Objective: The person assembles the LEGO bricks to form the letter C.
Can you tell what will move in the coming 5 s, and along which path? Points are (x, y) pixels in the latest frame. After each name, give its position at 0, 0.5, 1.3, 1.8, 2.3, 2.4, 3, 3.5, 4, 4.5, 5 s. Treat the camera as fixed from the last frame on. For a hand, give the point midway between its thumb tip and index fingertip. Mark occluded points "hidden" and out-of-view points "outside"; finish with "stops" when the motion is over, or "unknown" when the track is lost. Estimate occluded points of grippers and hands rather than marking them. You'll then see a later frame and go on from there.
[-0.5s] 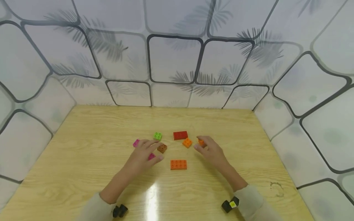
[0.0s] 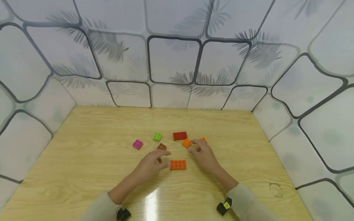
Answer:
small orange square brick: (187, 143) (187, 143) (187, 142) (188, 146) (189, 151) (189, 152) (187, 161) stops
right hand: (189, 145) (188, 143) (187, 143) (188, 145) (188, 151) (189, 152) (187, 161) (185, 162) stops

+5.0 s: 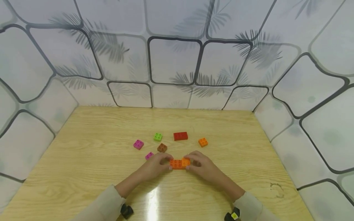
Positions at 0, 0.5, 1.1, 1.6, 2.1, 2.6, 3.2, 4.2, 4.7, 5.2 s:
magenta square brick: (149, 156) (149, 156) (151, 158) (152, 159) (155, 161) (158, 160) (167, 161) (170, 162) stops
left hand: (172, 162) (158, 154) (152, 156) (152, 158) (155, 161) (159, 159) (168, 161) (171, 162) (171, 162) (164, 151)

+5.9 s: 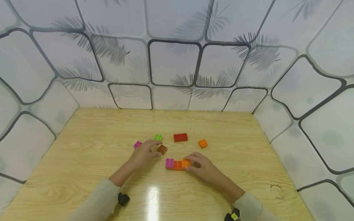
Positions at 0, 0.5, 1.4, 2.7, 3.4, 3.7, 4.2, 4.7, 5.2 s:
brown square brick: (163, 149) (162, 149) (162, 152) (168, 159) (170, 158) (169, 159) (169, 159) (170, 159) (170, 162)
left hand: (162, 148) (163, 148) (164, 152) (171, 160) (172, 161) (172, 161) (172, 162) (171, 159) (149, 145)

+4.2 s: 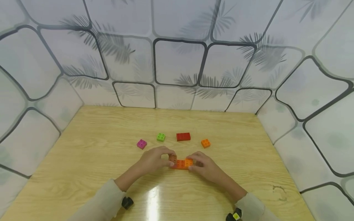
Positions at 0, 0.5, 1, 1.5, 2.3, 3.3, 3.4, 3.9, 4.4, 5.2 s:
magenta square brick: (142, 144) (142, 144) (142, 144) (142, 144) (147, 146) (171, 156) stops
left hand: (175, 161) (174, 158) (153, 143) (144, 142) (149, 146) (173, 157) (174, 158) (175, 158) (175, 159) (175, 156)

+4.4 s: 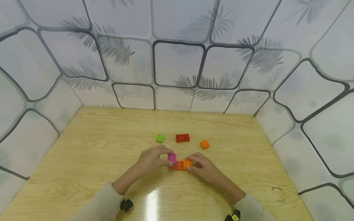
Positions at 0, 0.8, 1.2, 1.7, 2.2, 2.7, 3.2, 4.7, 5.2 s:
lime green square brick: (160, 138) (160, 138) (160, 138) (160, 138) (160, 138) (161, 140) (162, 141) (172, 154) (172, 155)
left hand: (174, 160) (174, 157) (162, 141) (160, 136) (161, 137) (161, 138) (163, 139) (173, 155) (174, 156)

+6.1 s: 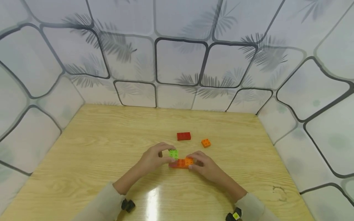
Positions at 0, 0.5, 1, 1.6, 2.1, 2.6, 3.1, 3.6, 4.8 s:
long red brick: (184, 136) (184, 136) (184, 136) (184, 136) (184, 136) (184, 136) (185, 136) (185, 138) (186, 150)
right hand: (187, 161) (187, 161) (189, 154) (190, 136) (186, 135) (186, 136) (187, 135) (187, 137) (189, 151)

